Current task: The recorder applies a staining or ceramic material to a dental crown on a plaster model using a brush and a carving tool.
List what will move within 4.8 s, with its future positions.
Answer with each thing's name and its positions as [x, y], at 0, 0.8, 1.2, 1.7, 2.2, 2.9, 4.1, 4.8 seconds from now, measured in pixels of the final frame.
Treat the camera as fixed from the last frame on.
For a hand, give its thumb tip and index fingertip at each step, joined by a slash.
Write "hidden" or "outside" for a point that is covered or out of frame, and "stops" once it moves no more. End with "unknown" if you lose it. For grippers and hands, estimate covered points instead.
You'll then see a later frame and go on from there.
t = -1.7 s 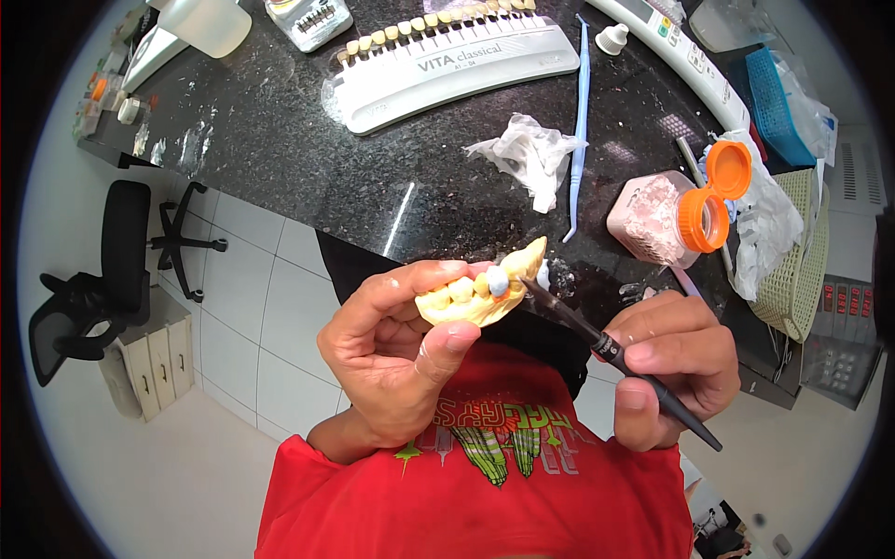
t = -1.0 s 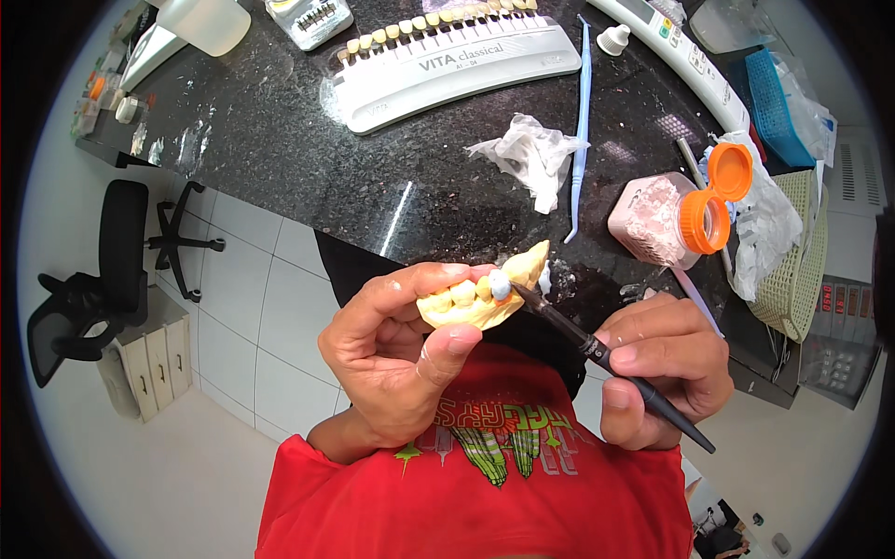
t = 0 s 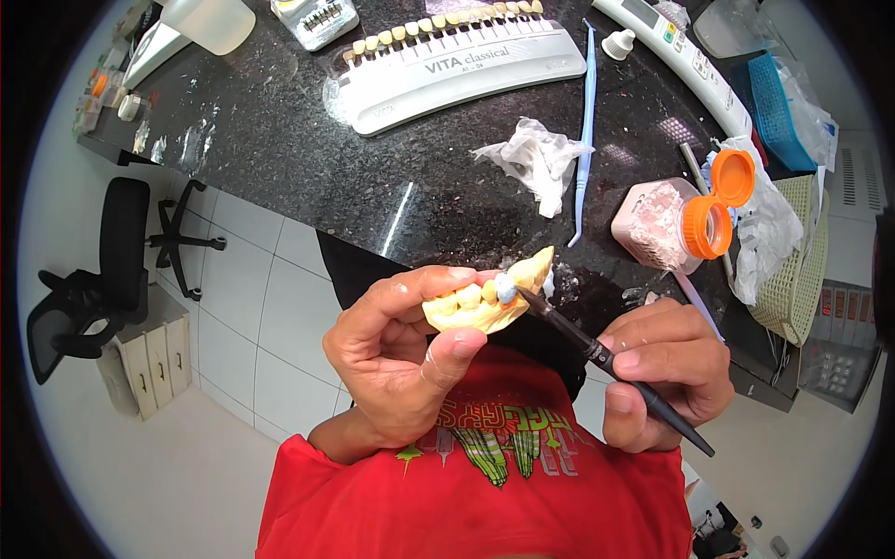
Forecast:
yellow plaster dental model with crown: [491, 303] [490, 303] [496, 291] [502, 278] [508, 277] [506, 277] hidden hidden
black ceramic brush: [611, 365] [608, 369] [609, 368] [634, 372] [614, 378] [657, 361] [615, 380] [618, 373]
right hand: [591, 377]/[625, 356] [595, 387]/[623, 361] [597, 390]/[625, 360] [620, 389]/[645, 375] [600, 392]/[626, 378] [624, 393]/[650, 369] [593, 382]/[616, 362] [597, 378]/[624, 358]

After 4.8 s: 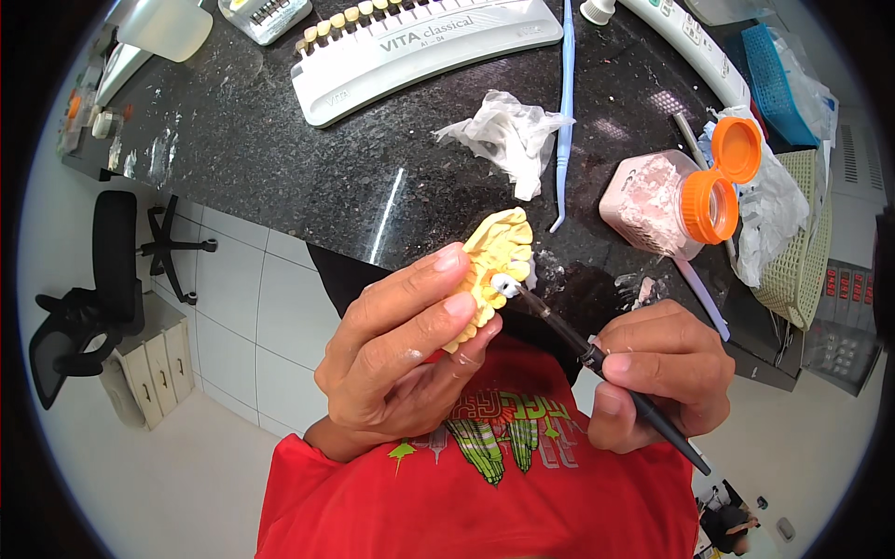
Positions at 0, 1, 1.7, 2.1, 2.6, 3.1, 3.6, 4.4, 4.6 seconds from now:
black ceramic brush: [610, 370] [612, 373] [643, 361] [605, 373] [583, 371] [574, 374] [563, 377] stops
right hand: [587, 374]/[615, 356] [597, 382]/[623, 360] [611, 399]/[654, 360] [571, 372]/[612, 340] [556, 361]/[586, 347] [549, 361]/[576, 349] [536, 368]/[575, 363] [533, 368]/[565, 364] unknown

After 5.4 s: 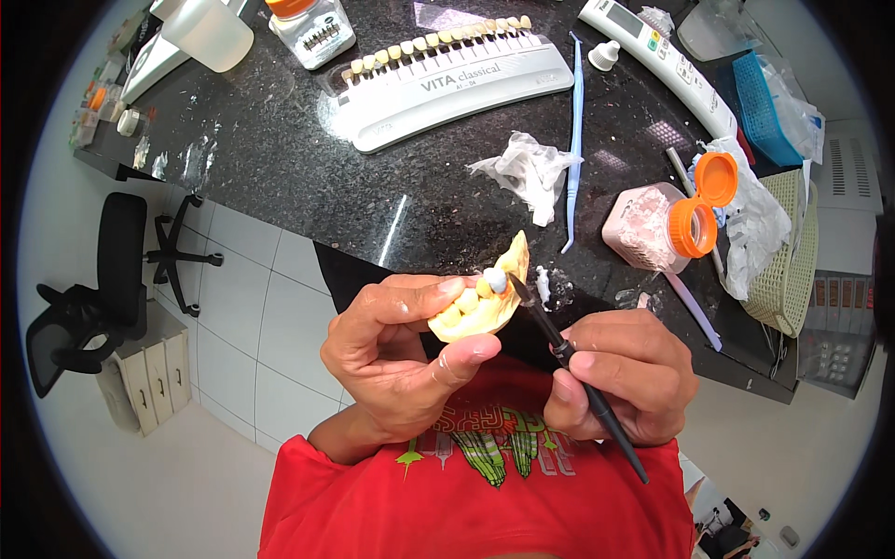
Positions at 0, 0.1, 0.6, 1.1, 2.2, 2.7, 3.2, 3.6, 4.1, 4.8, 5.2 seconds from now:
yellow plaster dental model with crown: [487, 299] [487, 300] [486, 299] [485, 302] [616, 364] [638, 392] [630, 390] [618, 374] [607, 357] [465, 336] [474, 317]
black ceramic brush: [578, 372] [575, 372] [574, 379] [569, 378] [787, 291] [754, 385] [735, 402] [768, 387] [812, 386] [674, 386] [648, 383]
large crumpled white tissue: [752, 219] [752, 219] [752, 219] [752, 219] [773, 234] [685, 318] [621, 366] [664, 337] [746, 237] stops
left hand: [498, 353]/[441, 300] [497, 353]/[440, 301] [495, 352]/[438, 301] [495, 358]/[438, 303] [591, 406]/[575, 321] [629, 424]/[604, 348] [630, 429]/[609, 356] [612, 407]/[597, 344] [594, 392]/[584, 321] [486, 384]/[435, 263] [490, 365]/[453, 255]
right hand: [555, 366]/[587, 354] [551, 367]/[584, 354] [551, 371]/[583, 362] [543, 371]/[576, 360] [780, 208]/[786, 202] [708, 347]/[721, 334] [649, 416]/[680, 381] [715, 370]/[729, 328] [809, 317]/[819, 267] [603, 454]/[604, 370] [619, 358]/[641, 326]

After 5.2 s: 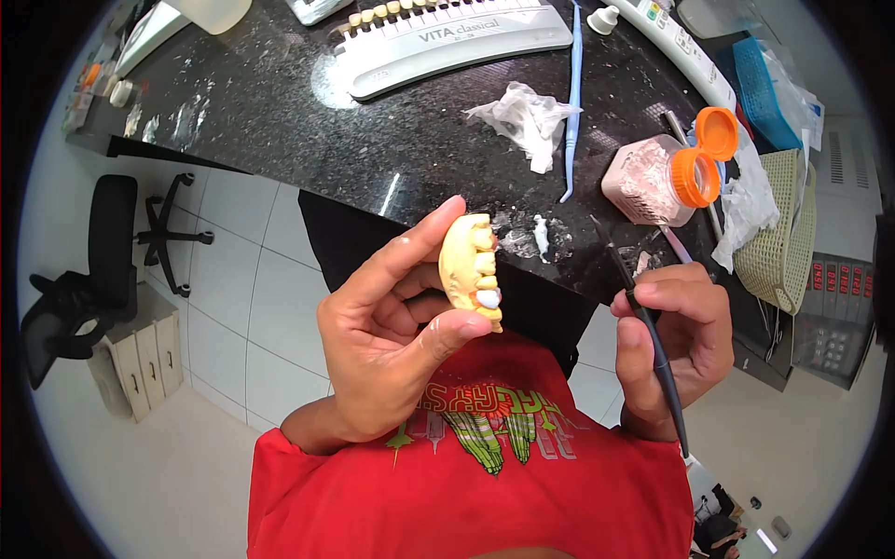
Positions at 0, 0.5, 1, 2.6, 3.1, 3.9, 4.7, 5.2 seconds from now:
yellow plaster dental model with crown: [470, 270] [463, 278] [487, 249] [494, 268] stops
black ceramic brush: [653, 344] [628, 325] [623, 330] [613, 348] stops
left hand: [487, 321]/[449, 206] [494, 351]/[447, 210] [523, 315]/[461, 180] [505, 327]/[502, 208] [508, 328]/[499, 210] [506, 332]/[498, 210] [509, 335]/[499, 214] [512, 336]/[501, 214]
right hand: [622, 318]/[645, 283] [600, 311]/[620, 292] [590, 321]/[613, 299] [586, 365]/[616, 341] [589, 363]/[621, 339] [589, 364]/[620, 340] [585, 363]/[617, 340] [596, 369]/[615, 344]

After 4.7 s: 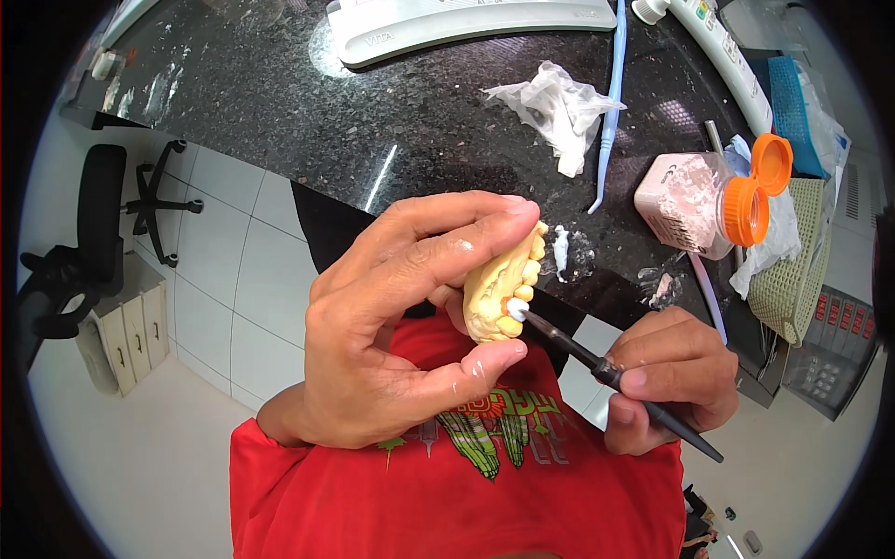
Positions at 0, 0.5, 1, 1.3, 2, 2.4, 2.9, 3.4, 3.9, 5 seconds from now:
yellow plaster dental model with crown: [502, 284] [503, 284] [505, 289] [494, 276] [457, 277] [427, 236] [458, 224] [473, 234] [485, 246] [493, 255]
black ceramic brush: [621, 383] [618, 383] [620, 385] [679, 373] hidden hidden [626, 305] [670, 383] [615, 379] [614, 380]
left hand: [508, 353]/[512, 217] [511, 355]/[513, 217] [512, 358]/[516, 223] [508, 350]/[506, 212] [476, 344]/[460, 202] [467, 315]/[421, 158] [501, 295]/[438, 146] [496, 295]/[475, 152] [491, 312]/[483, 162] [500, 318]/[507, 186]
right hand: [588, 390]/[629, 377] [599, 398]/[626, 378] [590, 390]/[627, 377] [645, 412]/[692, 401] unknown

